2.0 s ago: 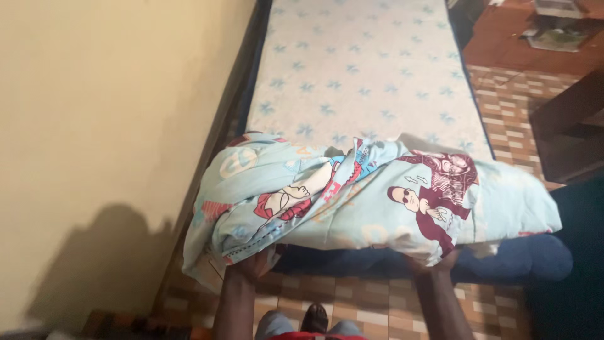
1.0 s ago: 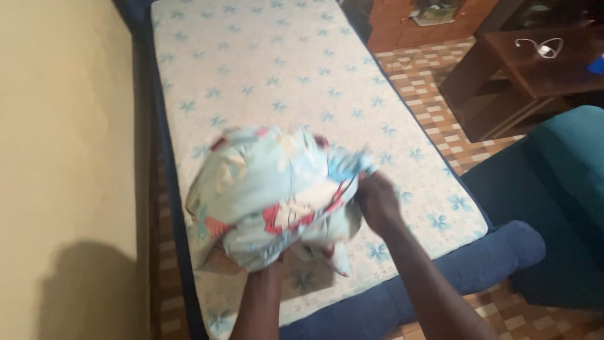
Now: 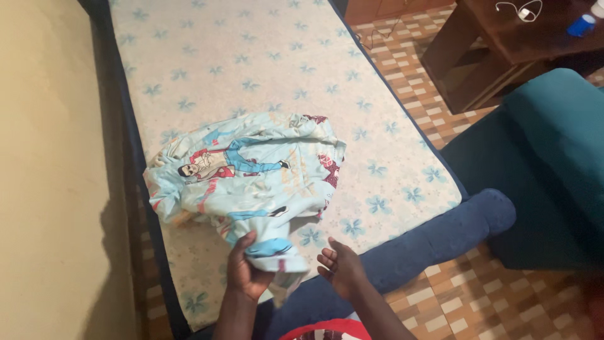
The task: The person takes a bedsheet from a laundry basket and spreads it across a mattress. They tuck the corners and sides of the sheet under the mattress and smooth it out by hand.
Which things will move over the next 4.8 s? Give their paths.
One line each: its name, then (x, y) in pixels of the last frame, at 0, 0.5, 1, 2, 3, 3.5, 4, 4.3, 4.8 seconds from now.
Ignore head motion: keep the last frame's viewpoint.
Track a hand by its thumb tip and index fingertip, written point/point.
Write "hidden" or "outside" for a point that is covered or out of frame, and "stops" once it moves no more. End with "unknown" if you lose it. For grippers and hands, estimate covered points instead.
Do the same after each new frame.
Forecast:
light blue cartoon-print bedsheet: (253, 184) (266, 194) (265, 214) (247, 208) (230, 247) (228, 251) (228, 252) (238, 239) (248, 236)
left hand: (252, 233)/(266, 221) (277, 281)/(284, 261) (229, 313)/(240, 292) outside/(214, 330) outside outside (247, 319)/(262, 314) (245, 330)/(246, 319) outside
right hand: (335, 238)/(330, 243) (307, 261)/(282, 274) (307, 264)/(294, 262) (297, 208)/(282, 208) (298, 279)/(283, 280) (270, 298)/(259, 306) (269, 300)/(258, 305) (283, 277)/(265, 283) (322, 234)/(311, 234)

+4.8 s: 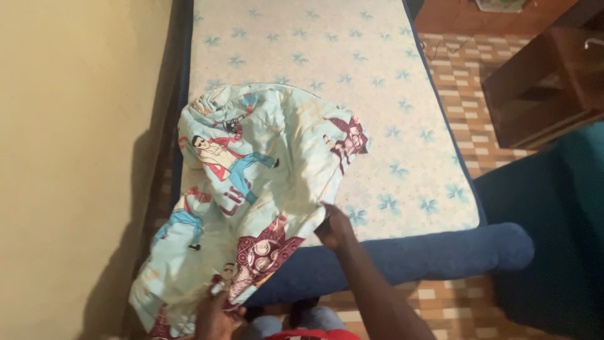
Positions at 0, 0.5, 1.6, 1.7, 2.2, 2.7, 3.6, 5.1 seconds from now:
light blue cartoon-print bedsheet: (255, 184) (250, 189) (274, 216) (280, 216) (298, 217) (326, 219) (391, 205) (441, 211)
left hand: (224, 287)/(227, 281) (287, 265)/(275, 242) (353, 271)/(337, 249) (350, 264)/(347, 254) (375, 291)/(382, 291) (430, 248)/(420, 244) (525, 244)/(510, 236) (527, 286)/(512, 290)
right hand: (323, 205)/(313, 203) (299, 248)/(292, 253) (342, 302)/(335, 295) (360, 298)/(352, 291) (363, 226)/(348, 227) (524, 249)/(518, 234) (512, 219)/(486, 234) (539, 205)/(531, 215)

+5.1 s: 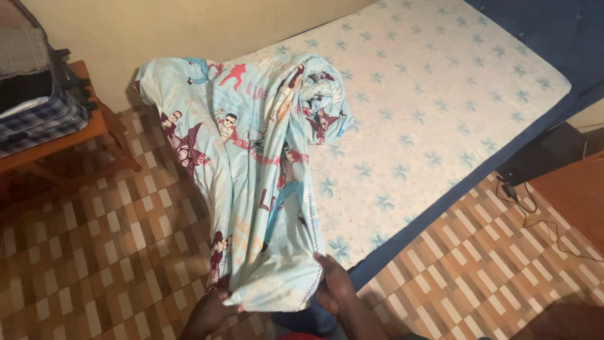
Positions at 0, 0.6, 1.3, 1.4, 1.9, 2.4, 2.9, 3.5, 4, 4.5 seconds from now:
light blue cartoon-print bedsheet: (257, 161) (280, 144) (284, 154) (287, 155) (294, 153) (270, 193) (285, 168) (308, 161) (331, 159) (331, 161)
left hand: (244, 304)/(238, 298) (324, 230)/(315, 224) (346, 273)/(341, 281) (348, 262)/(343, 274) (249, 232)/(260, 210) (271, 319)/(267, 309) (337, 217)/(336, 216) (370, 225)/(375, 223) (402, 185)/(409, 195) (392, 182)/(401, 193)
right hand: (316, 253)/(305, 255) (344, 234)/(347, 240) (333, 152)/(325, 158) (342, 144)/(333, 149) (381, 156)/(361, 154) (367, 206)/(342, 216) (347, 206)/(337, 219) (361, 126)/(348, 129) (403, 195)/(386, 196) (441, 155)/(430, 164)

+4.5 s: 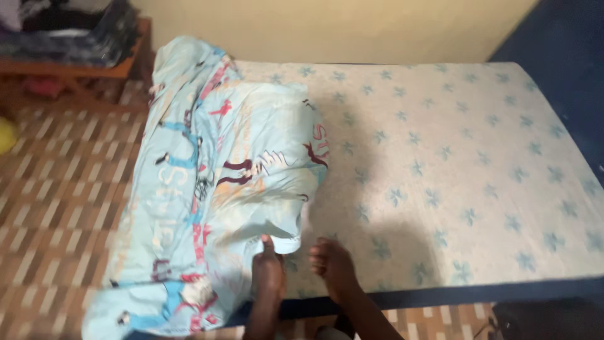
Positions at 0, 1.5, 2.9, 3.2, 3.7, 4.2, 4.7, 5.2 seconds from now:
light blue cartoon-print bedsheet: (217, 184) (234, 187) (306, 192) (311, 195) (374, 190) (394, 184) (368, 189) (408, 183)
left hand: (268, 239)/(280, 257) (293, 243)/(301, 235) (419, 226)/(418, 216) (462, 238)/(465, 229) (524, 215)/(502, 213) (554, 241)/(537, 236) (559, 273)/(536, 260) (542, 206)/(531, 209)
right hand: (326, 240)/(315, 243) (344, 222)/(337, 224) (447, 228)/(425, 243) (455, 184)/(436, 185) (593, 205)/(568, 192) (510, 207)/(496, 210) (505, 176)/(493, 178) (591, 205)/(579, 202)

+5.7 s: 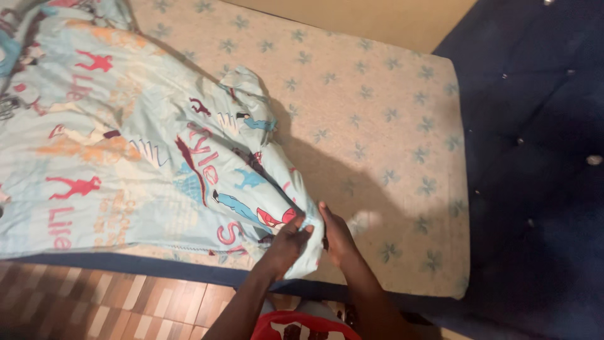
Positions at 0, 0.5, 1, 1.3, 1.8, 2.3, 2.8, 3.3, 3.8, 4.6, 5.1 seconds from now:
light blue cartoon-print bedsheet: (127, 146) (134, 149) (134, 148) (151, 151) (162, 149) (157, 153) (166, 144) (175, 146) (165, 137) (290, 188) (282, 197)
left hand: (310, 226)/(306, 218) (354, 228)/(347, 221) (361, 241)/(358, 242) (352, 221)/(342, 216) (365, 231)/(360, 228) (327, 240)/(327, 239) (250, 236)/(252, 235) (305, 252)/(309, 253) (281, 277)/(279, 258) (453, 271)/(450, 263) (452, 256)/(444, 245)
right hand: (322, 208)/(311, 214) (322, 202)/(306, 211) (352, 155)/(338, 158) (363, 165)/(358, 168) (354, 181)/(338, 183) (417, 148)/(401, 137) (488, 128)/(485, 139) (348, 203)/(339, 216) (395, 173)/(381, 167) (504, 143)/(501, 139) (471, 166)/(468, 163)

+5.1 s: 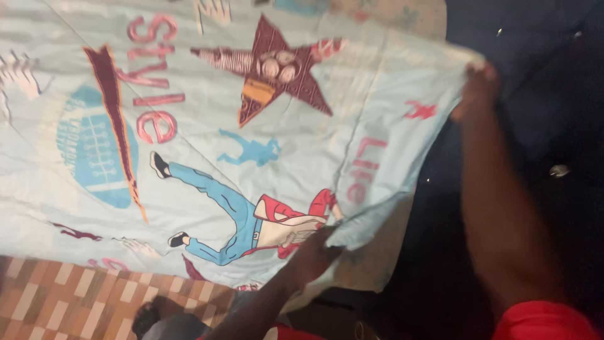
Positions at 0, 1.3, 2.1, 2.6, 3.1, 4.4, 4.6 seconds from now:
light blue cartoon-print bedsheet: (160, 142) (46, 52) stops
left hand: (347, 251)/(346, 227) outside outside outside outside outside outside
right hand: (454, 73)/(451, 67) outside outside outside outside outside outside

